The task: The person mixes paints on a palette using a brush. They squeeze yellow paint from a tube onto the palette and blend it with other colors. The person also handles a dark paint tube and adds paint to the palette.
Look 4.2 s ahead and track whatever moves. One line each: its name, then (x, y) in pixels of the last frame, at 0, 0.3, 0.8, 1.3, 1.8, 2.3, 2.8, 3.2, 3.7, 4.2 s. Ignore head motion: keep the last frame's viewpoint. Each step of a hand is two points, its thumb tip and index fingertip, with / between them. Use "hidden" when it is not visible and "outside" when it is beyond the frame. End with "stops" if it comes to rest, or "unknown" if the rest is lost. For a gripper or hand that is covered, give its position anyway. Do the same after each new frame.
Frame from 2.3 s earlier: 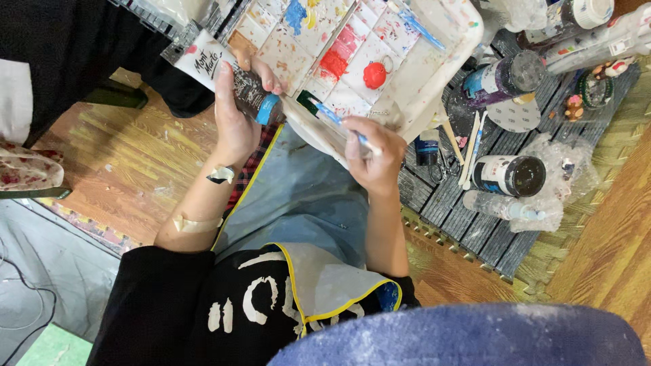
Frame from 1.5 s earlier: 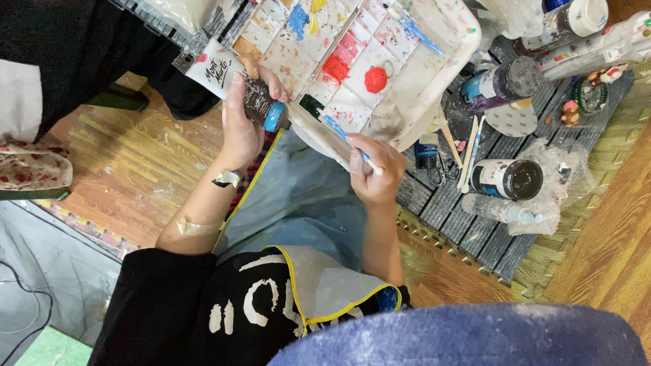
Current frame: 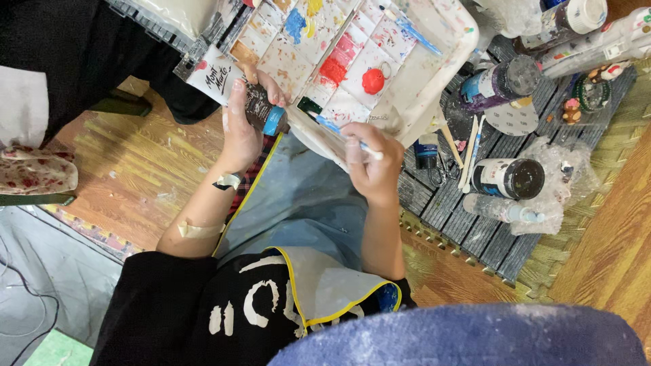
dark brown Mont Marte paint tube: (238, 91) (237, 93) (238, 94) (238, 94) (237, 93) (234, 91) (253, 35) (268, 35) (289, 36) (252, 43)
blue and white paintbrush: (344, 134) (351, 131) (355, 131) (350, 139) (350, 130) (351, 127) (348, 131) (347, 132) (347, 131) (354, 125)
left hand: (238, 79)/(255, 82) (238, 81)/(255, 82) (239, 82)/(255, 83) (239, 83)/(257, 82) (238, 83)/(260, 81) (234, 78)/(254, 82) outside/(253, 6) outside/(259, 20) outside/(292, 30) outside/(246, 14)
right hand: (354, 133)/(349, 128) (356, 132)/(350, 127) (362, 133)/(355, 128) (361, 138)/(355, 134) (359, 132)/(353, 127) (361, 130)/(353, 125) (362, 129)/(354, 126) (360, 130)/(352, 127) (360, 130)/(352, 127) (367, 124)/(359, 121)

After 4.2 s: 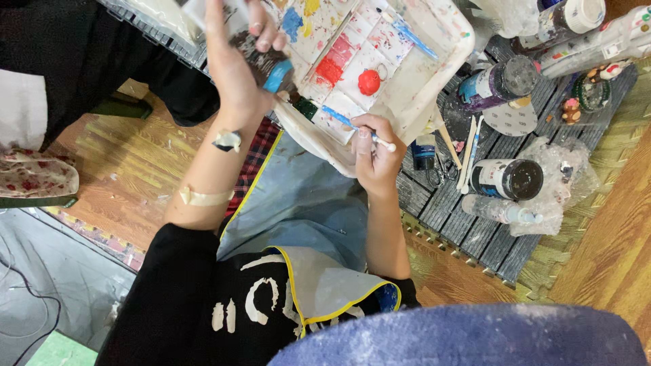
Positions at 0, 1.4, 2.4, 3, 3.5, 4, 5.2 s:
dark brown Mont Marte paint tube: (249, 43) (231, 93) (237, 97) stops
left hand: outside/(244, 14) (188, 70)/(218, 60) (195, 76)/(227, 63) (198, 77)/(231, 70) stops

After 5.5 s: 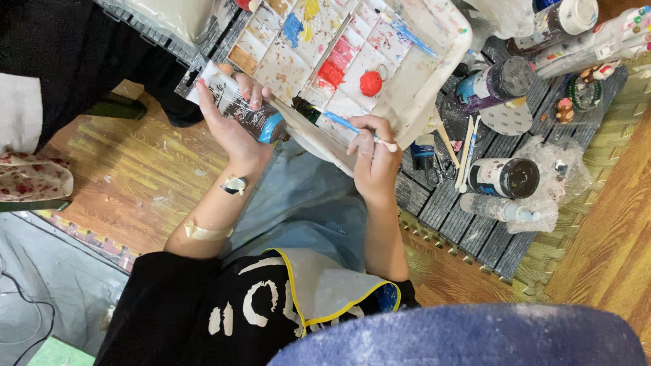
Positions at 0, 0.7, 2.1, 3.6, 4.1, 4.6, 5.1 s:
blue and white paintbrush: (353, 128) (346, 128) (351, 130) (353, 134) (347, 130) (355, 132) (342, 144)
right hand: (363, 130)/(354, 123) (360, 125)/(351, 122) (360, 125)/(351, 122) (364, 133)/(357, 129) (355, 125)/(350, 128) (361, 133)/(356, 128) (345, 149)/(345, 141)

